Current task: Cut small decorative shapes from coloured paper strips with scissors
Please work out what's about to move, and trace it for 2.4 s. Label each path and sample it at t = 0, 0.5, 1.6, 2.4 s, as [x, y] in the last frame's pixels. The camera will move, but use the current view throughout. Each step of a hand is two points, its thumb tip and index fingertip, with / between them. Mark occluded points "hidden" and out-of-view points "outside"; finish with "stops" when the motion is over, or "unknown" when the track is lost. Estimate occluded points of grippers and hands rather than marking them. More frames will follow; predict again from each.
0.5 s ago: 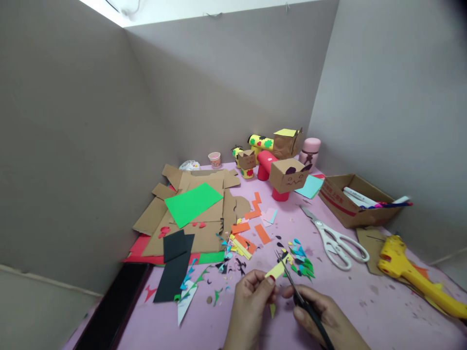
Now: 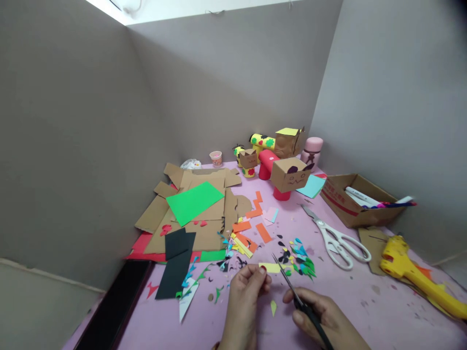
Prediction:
right hand: [293, 312]/[285, 309] [289, 324]/[283, 319] [289, 324]/[283, 320] [288, 329]/[287, 325]

